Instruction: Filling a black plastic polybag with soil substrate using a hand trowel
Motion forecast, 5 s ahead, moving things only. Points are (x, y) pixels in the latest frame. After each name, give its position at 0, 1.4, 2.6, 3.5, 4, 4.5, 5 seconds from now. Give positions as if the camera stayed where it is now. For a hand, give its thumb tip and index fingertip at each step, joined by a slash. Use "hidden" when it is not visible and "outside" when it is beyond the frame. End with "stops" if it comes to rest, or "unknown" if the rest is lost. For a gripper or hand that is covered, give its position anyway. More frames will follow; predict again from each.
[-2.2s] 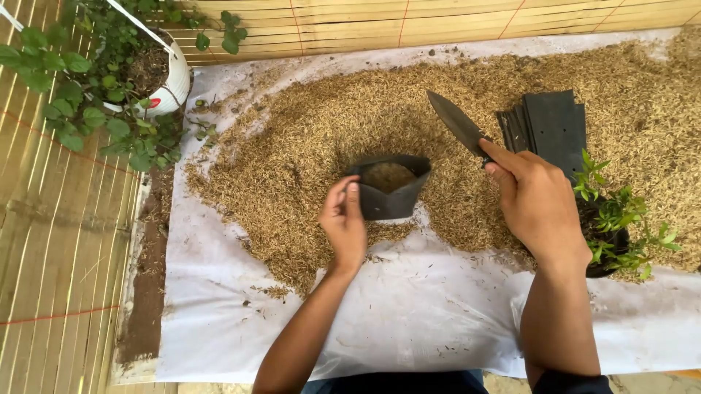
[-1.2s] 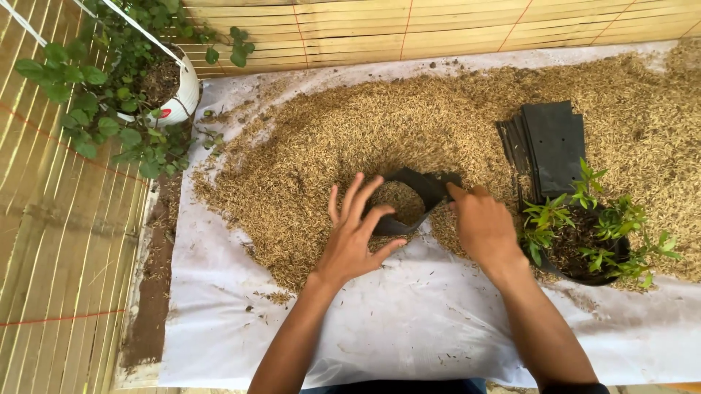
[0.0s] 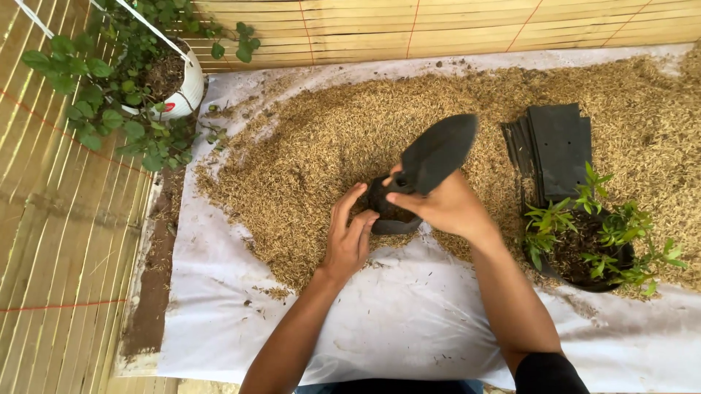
black hand trowel: (425, 164) (421, 166) (410, 172) (418, 163) (421, 170) (406, 166) (430, 160)
left hand: (371, 216)/(377, 213) (403, 237)/(369, 190) (350, 201)/(366, 195) (378, 215)/(384, 213) (379, 219)/(383, 217) stops
right hand: (391, 198)/(386, 177) (413, 169)/(416, 178) (406, 169)/(406, 181) (415, 159)/(416, 175) (419, 170)/(428, 193) (405, 165)/(404, 182) (432, 160)/(434, 181)

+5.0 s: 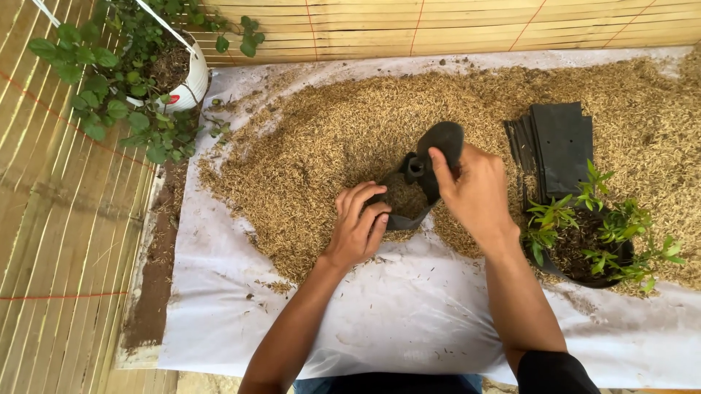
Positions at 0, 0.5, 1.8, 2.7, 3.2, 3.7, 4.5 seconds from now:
black hand trowel: (434, 153) (441, 164) (424, 154) (435, 169) (411, 179) (426, 159) (423, 153)
left hand: (383, 215)/(388, 211) (411, 237)/(371, 172) (408, 235)/(356, 174) (407, 231)/(360, 174) (407, 231)/(361, 174) (408, 230)/(362, 173) (402, 231)/(360, 175)
right hand: (436, 153)/(437, 174) (441, 161)/(451, 195) (422, 155)/(424, 182) (431, 170)/(438, 198) (412, 178)/(416, 204) (424, 161)/(431, 189) (422, 152)/(426, 182)

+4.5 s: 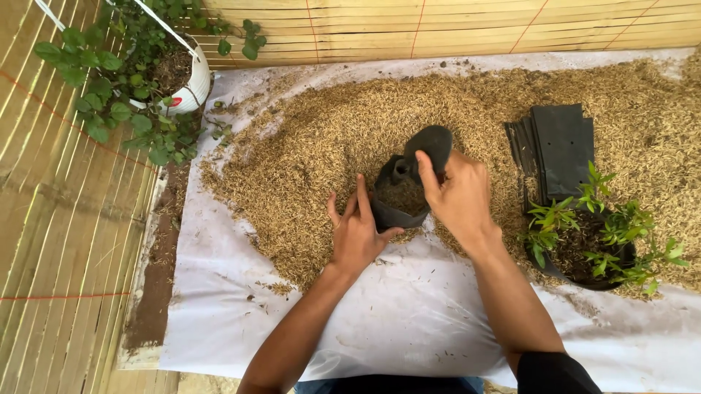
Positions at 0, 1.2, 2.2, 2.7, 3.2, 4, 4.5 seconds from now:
black hand trowel: (422, 155) (440, 155) (484, 259) (455, 210) (456, 190) (460, 211) (445, 176)
left hand: (402, 233)/(360, 177) (398, 220)/(391, 204) (378, 213)/(383, 209) stops
right hand: (421, 154)/(425, 184) (440, 154)/(446, 183) (497, 294)/(494, 270) (455, 233)/(454, 215) (467, 217)/(462, 199) (474, 239)/(466, 224) (449, 206)/(447, 189)

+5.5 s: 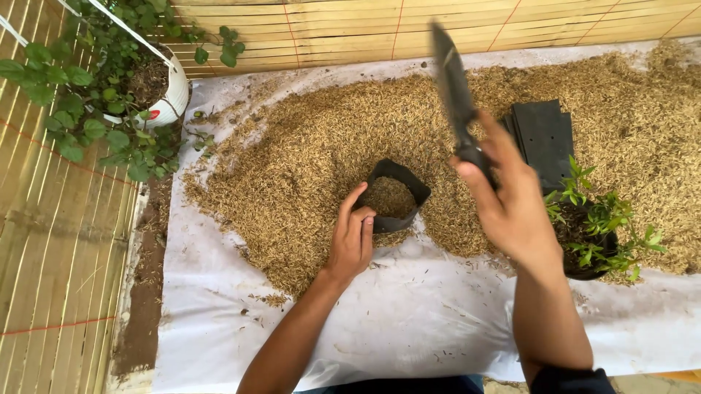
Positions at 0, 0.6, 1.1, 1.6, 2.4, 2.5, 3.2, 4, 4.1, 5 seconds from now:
black hand trowel: (459, 109) (410, 176) (423, 175) (401, 180) (439, 152) (433, 158) (419, 153) (407, 155) (411, 155) (417, 156)
left hand: (368, 217)/(374, 214) (368, 217)/(376, 218) (370, 218)/(378, 219) (369, 217)/(377, 218) (372, 218)/(377, 214) (375, 219)/(378, 212) (370, 216)/(378, 215) (402, 235)/(361, 189) (401, 236)/(358, 187) (396, 233)/(350, 187)
right hand: (461, 166)/(476, 114) (383, 207)/(372, 191) (417, 189)/(414, 183) (397, 190)/(399, 194) (424, 159)/(424, 173) (422, 166)/(427, 180) (409, 162)/(407, 171) (397, 165)/(400, 177) (400, 160)/(400, 172) (407, 157)/(407, 181)

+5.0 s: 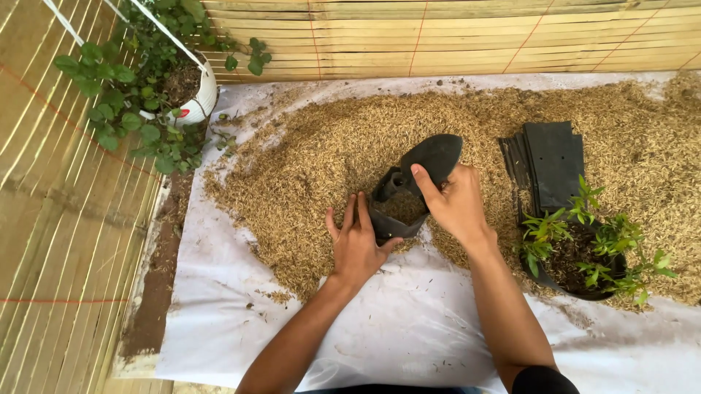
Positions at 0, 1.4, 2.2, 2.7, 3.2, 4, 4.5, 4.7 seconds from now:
black hand trowel: (425, 164) (417, 161) (450, 173) (451, 179) (440, 175) (417, 165) (431, 165) (441, 173)
right hand: (415, 165)/(414, 188) (407, 165)/(407, 181) (440, 178)/(449, 209) (440, 177)/(448, 218) (428, 181)/(436, 216) (405, 175)/(402, 200) (416, 175)/(420, 200) (426, 181)/(439, 214)

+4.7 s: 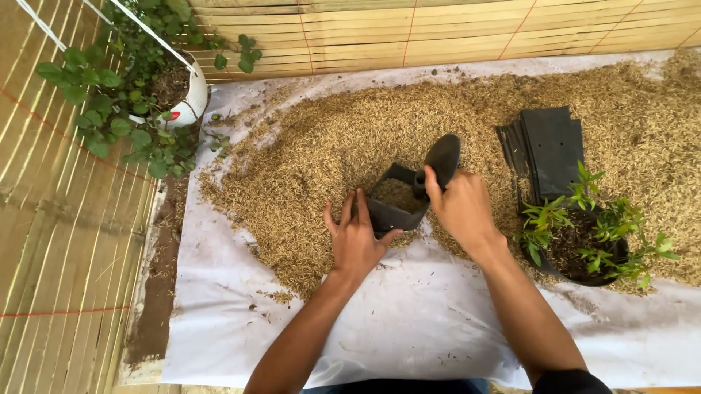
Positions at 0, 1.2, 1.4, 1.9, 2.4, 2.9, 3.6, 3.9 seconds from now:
black hand trowel: (438, 165) (404, 170) (419, 177) (435, 171) (419, 156) (421, 169) (477, 253) (476, 278)
right hand: (423, 174)/(438, 208) (390, 179)/(402, 210) (401, 191)/(413, 219) (416, 181)/(423, 206) (398, 166)/(406, 194) (406, 185)/(415, 196) (490, 291)/(482, 253) (501, 308)/(489, 275)

